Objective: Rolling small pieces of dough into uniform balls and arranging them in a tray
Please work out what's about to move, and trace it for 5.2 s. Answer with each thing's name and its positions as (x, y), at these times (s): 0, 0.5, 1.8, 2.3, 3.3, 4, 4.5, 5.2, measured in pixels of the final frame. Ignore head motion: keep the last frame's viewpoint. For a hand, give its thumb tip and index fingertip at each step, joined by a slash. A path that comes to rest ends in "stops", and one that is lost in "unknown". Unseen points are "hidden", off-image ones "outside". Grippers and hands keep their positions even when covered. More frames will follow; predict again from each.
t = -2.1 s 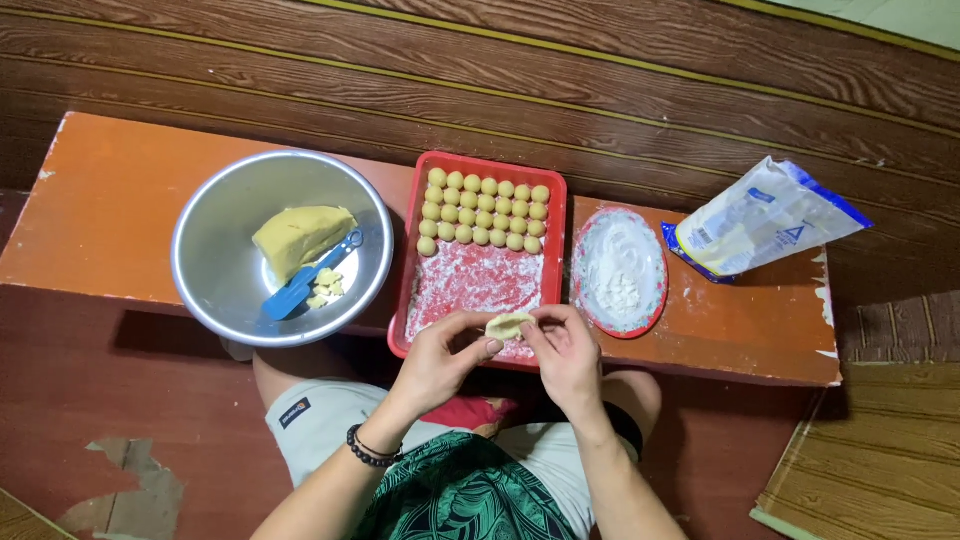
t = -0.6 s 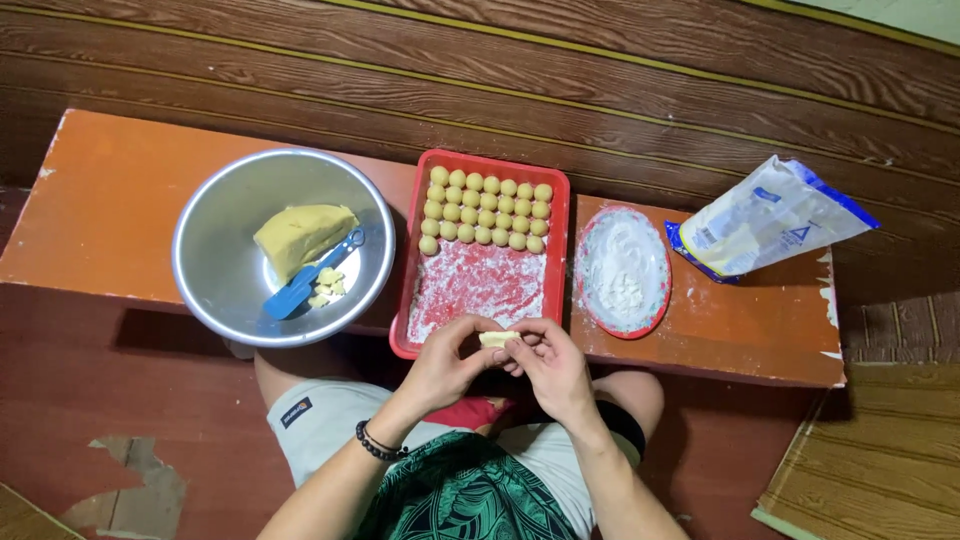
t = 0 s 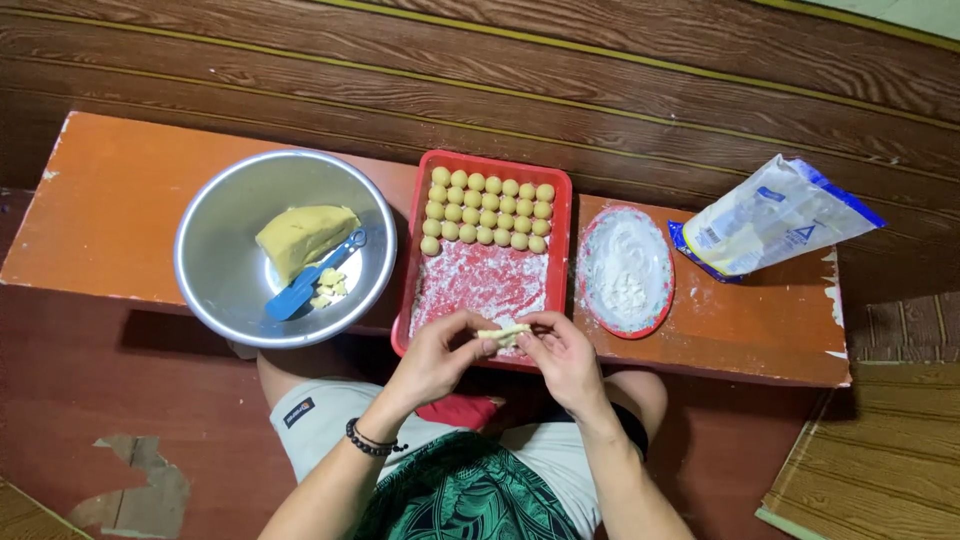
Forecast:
small piece of yellow dough: (504, 333) (506, 317) (499, 336) (501, 338) (507, 313) (505, 333) (507, 327) (522, 308)
left hand: (500, 350)/(502, 333) (489, 333)/(482, 318) (496, 348)/(497, 328) (501, 354)/(497, 334) (499, 337)/(508, 315) (508, 343)/(505, 330) (495, 334)/(496, 316) (502, 344)/(517, 318)
right hand: (522, 338)/(520, 318) (523, 326)/(531, 307) (506, 346)/(503, 327) (506, 346)/(506, 327) (503, 339)/(511, 305) (511, 343)/(509, 322) (526, 328)/(523, 311) (519, 329)/(527, 298)

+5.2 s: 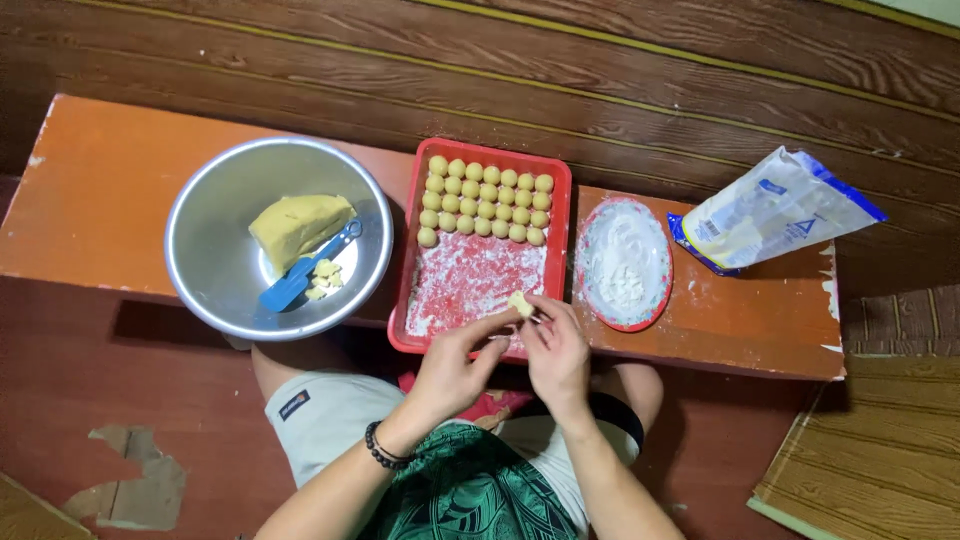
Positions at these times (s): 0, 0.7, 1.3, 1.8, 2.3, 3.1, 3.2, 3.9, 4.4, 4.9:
small piece of yellow dough: (521, 305) (509, 323) (518, 297) hidden hidden hidden hidden hidden hidden (477, 322)
left hand: (501, 341)/(516, 315) (504, 340)/(506, 320) (506, 340)/(516, 298) (471, 271)/(494, 261) (441, 281)/(496, 246) (454, 269)/(507, 250) (493, 326)/(532, 320) (496, 279)/(520, 254) (460, 280)/(502, 296) (479, 280)/(491, 289)
right hand: (517, 326)/(526, 294) (521, 327)/(522, 307) (508, 326)/(528, 292) (474, 365)/(478, 315) (468, 352)/(462, 283) (452, 406)/(455, 327) (483, 340)/(502, 251) (442, 331)/(457, 258) (489, 316)/(501, 237) (447, 325)/(470, 259)

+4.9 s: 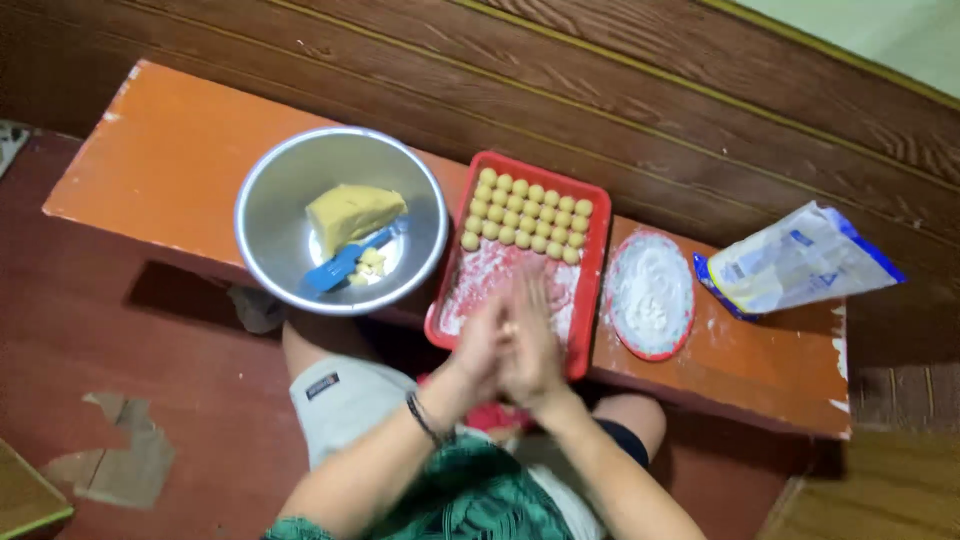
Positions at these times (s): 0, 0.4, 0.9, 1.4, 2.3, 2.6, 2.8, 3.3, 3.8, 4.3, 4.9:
left hand: (513, 290)/(522, 301) (525, 340)/(544, 337) (488, 313)/(522, 292) (496, 312)/(537, 317) (490, 291)/(543, 291) (488, 303)/(533, 299) (518, 317)/(556, 299) (467, 311)/(517, 293) (505, 330)/(550, 320) (513, 326)/(559, 319) (486, 303)/(540, 297)
right hand: (483, 326)/(513, 267) (540, 298)/(551, 237) (478, 361)/(488, 302) (494, 365)/(500, 279) (487, 359)/(492, 297) (504, 349)/(521, 285) (507, 356)/(519, 287) (467, 382)/(474, 314) (498, 351)/(506, 292) (502, 381)/(512, 318) (483, 336)/(487, 278)

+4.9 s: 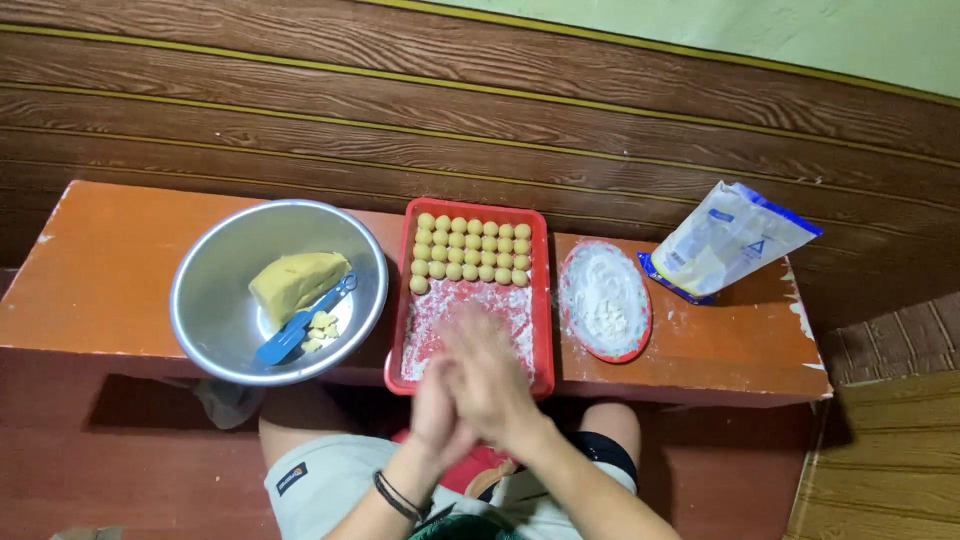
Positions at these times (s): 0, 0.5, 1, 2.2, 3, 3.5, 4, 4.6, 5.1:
left hand: (440, 343)/(492, 326) (428, 340)/(467, 316) (445, 339)/(489, 326) (472, 344)/(525, 339) (484, 359)/(524, 366) (462, 335)/(501, 326) (485, 358)/(535, 352) (458, 365)/(494, 351) (462, 348)/(499, 341)
right hand: (434, 372)/(431, 318) (439, 389)/(434, 324) (456, 375)/(451, 320) (423, 394)/(428, 337) (460, 350)/(474, 296) (460, 368)/(459, 312) (453, 406)/(457, 338) (437, 392)/(435, 325) (462, 370)/(461, 311)

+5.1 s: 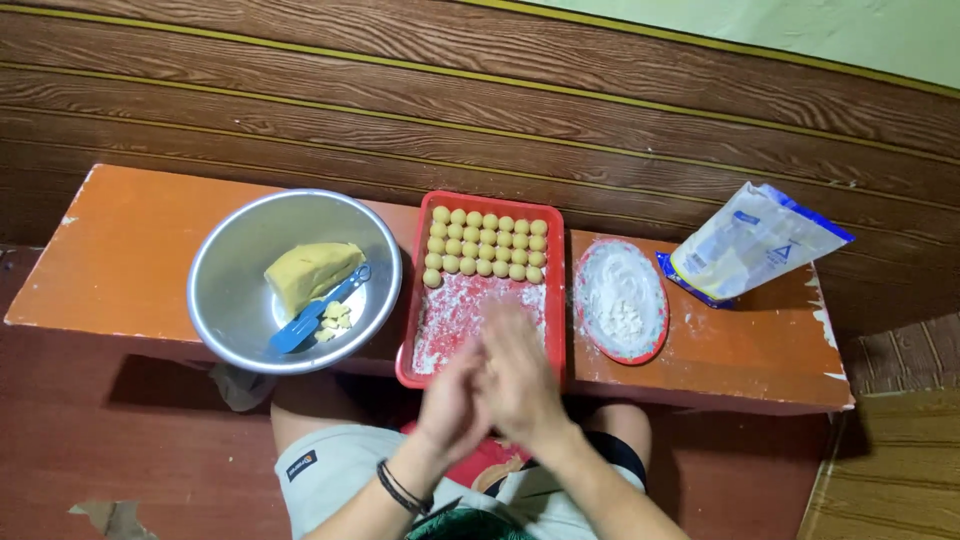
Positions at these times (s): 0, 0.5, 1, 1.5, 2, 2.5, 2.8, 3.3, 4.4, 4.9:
small piece of yellow dough: hidden hidden hidden hidden hidden (504, 356) hidden hidden hidden (483, 368)
left hand: (473, 346)/(510, 340) (465, 349)/(500, 329) (481, 339)/(506, 331) (445, 330)/(505, 317) (461, 362)/(493, 342) (488, 340)/(513, 324) (478, 363)/(517, 388) (438, 329)/(491, 310) (475, 352)/(515, 332) (459, 336)/(491, 334)
right hand: (474, 369)/(474, 309) (450, 383)/(450, 331) (488, 351)/(489, 298) (444, 382)/(437, 334) (456, 377)/(459, 317) (511, 328)/(495, 274) (459, 374)/(461, 307) (440, 399)/(445, 332) (454, 388)/(451, 330) (456, 370)/(460, 318)

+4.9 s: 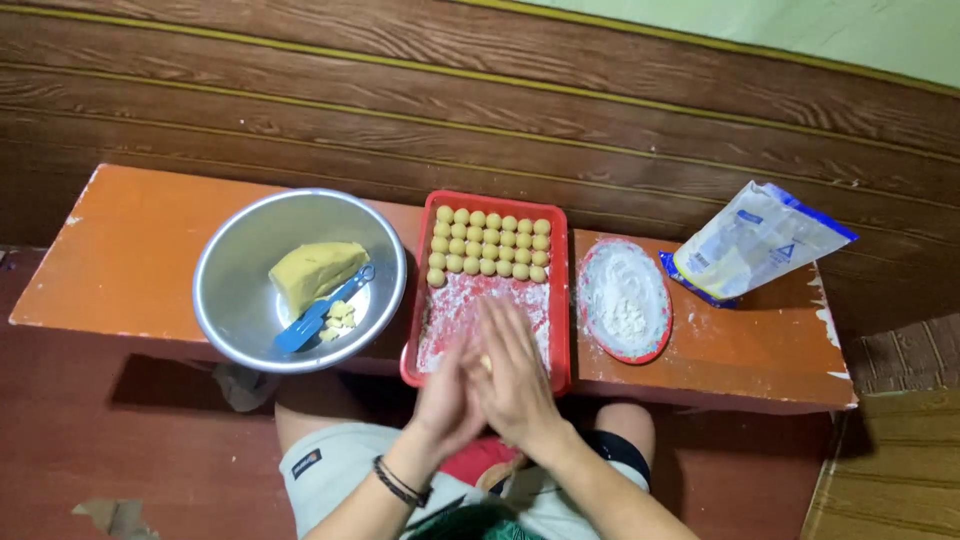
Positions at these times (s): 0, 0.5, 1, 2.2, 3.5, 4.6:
left hand: (462, 331)/(495, 330) (460, 340)/(508, 329) (477, 353)/(521, 364) (493, 378)/(511, 367) (473, 355)/(495, 355) (441, 357)/(490, 333)
right hand: (459, 364)/(464, 312) (441, 399)/(433, 353) (457, 354)/(461, 303) (486, 369)/(476, 313) (619, 347)/(632, 335) (457, 395)/(454, 353)

